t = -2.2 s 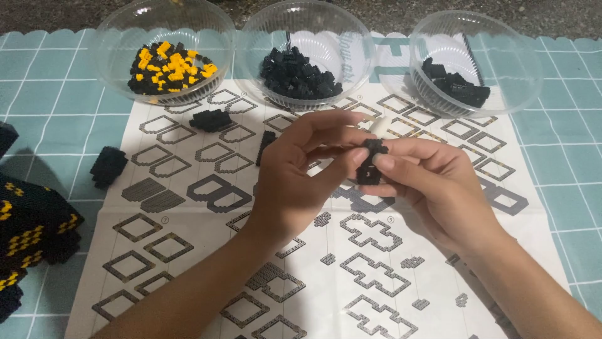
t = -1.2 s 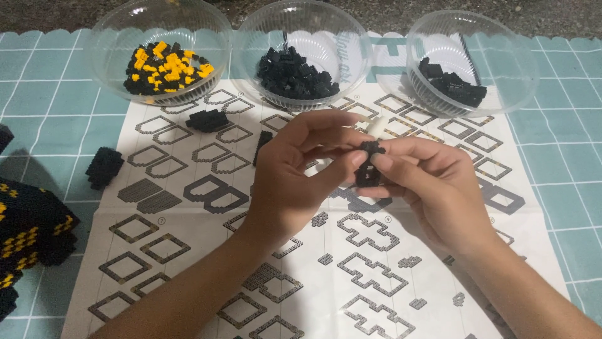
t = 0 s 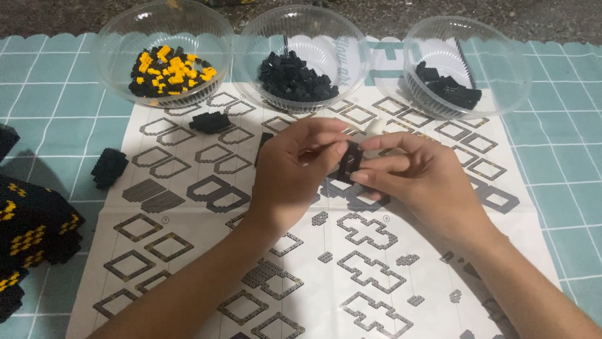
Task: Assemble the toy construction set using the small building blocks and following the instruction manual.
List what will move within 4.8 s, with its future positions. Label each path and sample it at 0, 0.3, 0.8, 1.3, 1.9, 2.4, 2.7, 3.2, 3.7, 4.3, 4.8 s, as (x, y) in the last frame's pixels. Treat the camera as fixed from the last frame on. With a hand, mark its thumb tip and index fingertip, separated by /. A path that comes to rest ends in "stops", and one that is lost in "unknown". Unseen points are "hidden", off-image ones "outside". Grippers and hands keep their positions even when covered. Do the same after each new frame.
small white toy hammer: (375, 129) (389, 140) (394, 116) (363, 120) (373, 113) (362, 147) (383, 105) (366, 137) (363, 143) (362, 145) (356, 147)
black slotted block assembly: (347, 162) (344, 162) (344, 157) (333, 148) stops
left hand: (338, 146)/(344, 132) (332, 151)/(339, 135) (340, 169)/(333, 134) (324, 159)/(324, 128) (326, 159)/(323, 127) (327, 159)/(322, 129) (326, 159)/(323, 125) (326, 160)/(325, 129) (329, 161)/(327, 128) stops
right hand: (360, 174)/(356, 150) (397, 148)/(397, 135) (408, 130)/(400, 127) (388, 146)/(388, 156) (394, 142)/(396, 156) (390, 175)/(396, 176) (405, 139)/(401, 146) (398, 157)/(384, 158) (396, 164)/(384, 156) (398, 179)/(389, 172) (384, 169)/(369, 167)

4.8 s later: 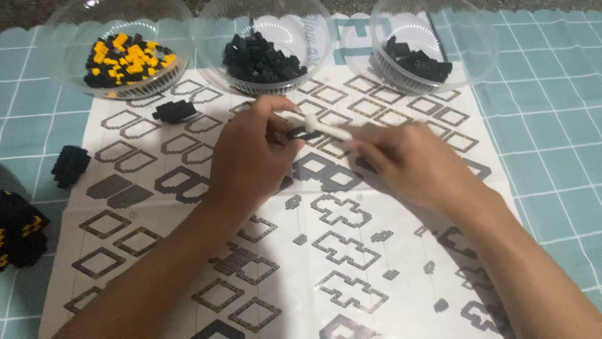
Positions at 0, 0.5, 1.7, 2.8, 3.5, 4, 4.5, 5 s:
small white toy hammer: (324, 128) (351, 99) (336, 124) stops
black slotted block assembly: (303, 134) (301, 125) (367, 104) (372, 93) (360, 113) (353, 123) stops
black rectangular block frame: hidden hidden (242, 139) (305, 142) (306, 148) (312, 150) stops
left hand: (301, 143)/(295, 113) (298, 138)/(297, 109) (259, 99)/(259, 117) (318, 145)/(324, 118) (313, 139)/(324, 124) (311, 136)/(320, 115) (313, 152)/(323, 120) (311, 149)/(324, 122)
right hand: (354, 149)/(341, 148) (377, 113)/(365, 108) (383, 113)/(372, 89) (384, 105)/(374, 64) (370, 122)/(358, 93) (372, 113)/(347, 111) (369, 110)/(347, 114) (367, 115)/(348, 113)

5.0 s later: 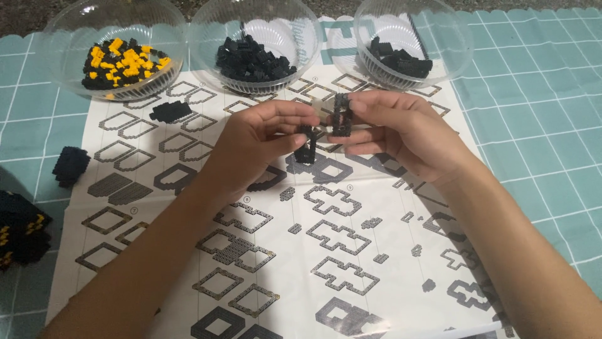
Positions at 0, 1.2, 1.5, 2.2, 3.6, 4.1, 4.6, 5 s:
black slotted block assembly: (341, 115) (344, 115) (344, 116) (340, 123) (354, 118) (357, 105) (321, 129) (238, 93)
black rectangular block frame: (305, 145) (307, 144) (308, 144) (308, 145) (307, 147) (288, 155) stops
left hand: (303, 141)/(314, 115) (308, 139)/(318, 114) (307, 138)/(316, 116) (309, 139)/(319, 117) (306, 140)/(317, 113) (313, 135)/(322, 131) (314, 140)/(307, 135) (233, 98)/(241, 81)
right hand: (354, 107)/(337, 106) (356, 118)/(348, 108) (356, 120)/(354, 110) (355, 129)/(349, 117) (359, 107)/(351, 117) (364, 91)/(355, 103) (325, 139)/(322, 132) (288, 70)/(283, 61)

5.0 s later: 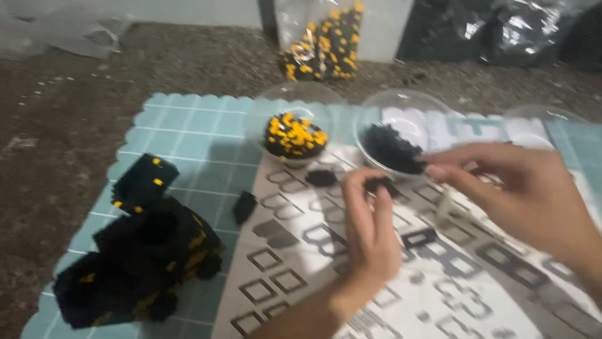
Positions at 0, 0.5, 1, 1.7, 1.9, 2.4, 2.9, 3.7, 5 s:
small white toy hammer: (456, 209) (456, 209) (456, 209) (456, 209) (456, 209) (456, 209) (456, 209) (456, 209) (484, 172)
black slotted block assembly: (380, 186) (350, 184) (358, 180) (436, 205) (440, 206) (448, 213) (449, 216) (451, 218) (419, 217)
tiny black brick: hidden hidden hidden (468, 225) (470, 223) (457, 234) (454, 235) (456, 237) hidden
left hand: (378, 192)/(382, 174) (346, 190)/(356, 176) (359, 185)/(364, 169) (440, 221)/(438, 180) (439, 230)/(436, 177) (445, 232)/(446, 179) (446, 236)/(447, 184) (445, 236)/(448, 186) (419, 227)/(428, 198)
right hand: (434, 175)/(423, 162) (288, 122)/(276, 129) (294, 103)/(289, 99) (476, 240)/(475, 212) (474, 239)/(474, 205) (466, 244)/(474, 196) (462, 247)/(471, 199) (464, 247)/(471, 201) (511, 215)/(498, 196)

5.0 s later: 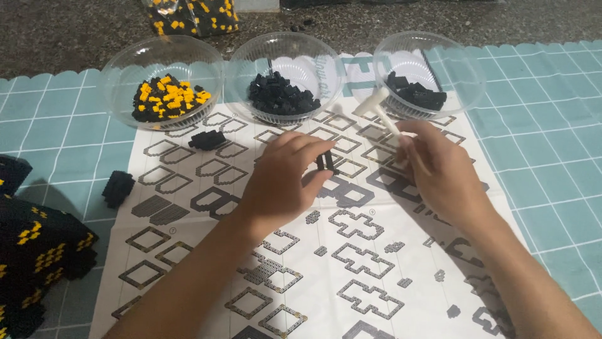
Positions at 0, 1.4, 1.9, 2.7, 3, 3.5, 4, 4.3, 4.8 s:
small white toy hammer: (380, 111) (353, 139) (350, 139) (376, 130) (386, 133) (381, 130) stops
black slotted block assembly: (325, 161) (317, 156) (317, 156) (322, 159) (331, 165) (334, 161) (355, 169) (354, 162) (352, 149)
black rectangular block frame: hidden hidden hidden hidden hidden (297, 160) (321, 151) (317, 142) (333, 151)
left hand: (327, 171)/(332, 142) (331, 170)/(309, 148) (330, 170)/(309, 151) (332, 172)/(322, 152) (334, 165)/(312, 137) (298, 161)/(290, 142) (322, 140)/(326, 135) (314, 137)/(319, 117) (325, 150)/(321, 130)
right hand: (403, 146)/(395, 132) (410, 171)/(387, 148) (390, 175)/(376, 151) (410, 153)/(399, 140) (426, 144)/(423, 126) (357, 167)/(351, 155) (361, 184)/(358, 155) (358, 178)/(353, 160) (364, 160)/(353, 153)

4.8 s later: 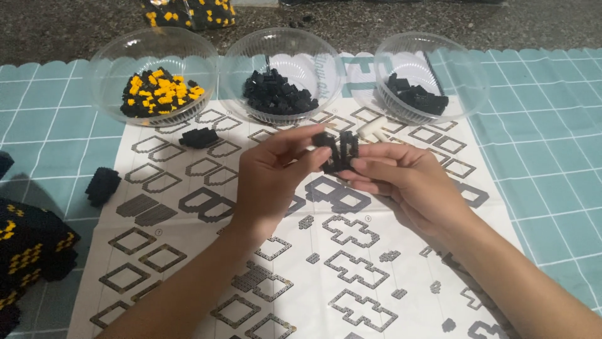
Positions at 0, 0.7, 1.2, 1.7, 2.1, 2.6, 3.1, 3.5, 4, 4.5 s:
small white toy hammer: (378, 132) (378, 132) (378, 132) (378, 132) (378, 132) (378, 132) (384, 138) (380, 135) (354, 129) (363, 114)
black slotted block assembly: (348, 151) (340, 161) (339, 165) (333, 177) (333, 180) (334, 177) (324, 166) (328, 161) (316, 155) (317, 155)
black rectangular block frame: (328, 153) (333, 161) (334, 166) (330, 180) (330, 183) (331, 180) (323, 169) (327, 164) (315, 158) (316, 158)
left hand: (320, 151)/(316, 130) (333, 157)/(327, 135) (334, 158)/(333, 135) (328, 165)/(337, 154) (329, 170)/(331, 152) (337, 188)/(337, 155) (324, 172)/(326, 159) (317, 163)/(321, 160) (299, 154)/(311, 146) (302, 157)/(311, 145)
right hand: (360, 163)/(349, 155) (355, 169)/(342, 164) (348, 164)/(336, 169) (345, 169)/(338, 179) (347, 186)/(334, 160) (353, 181)/(346, 170) (394, 163)/(410, 156) (405, 166)/(416, 191) (390, 172)/(376, 164) (386, 179)/(379, 169)

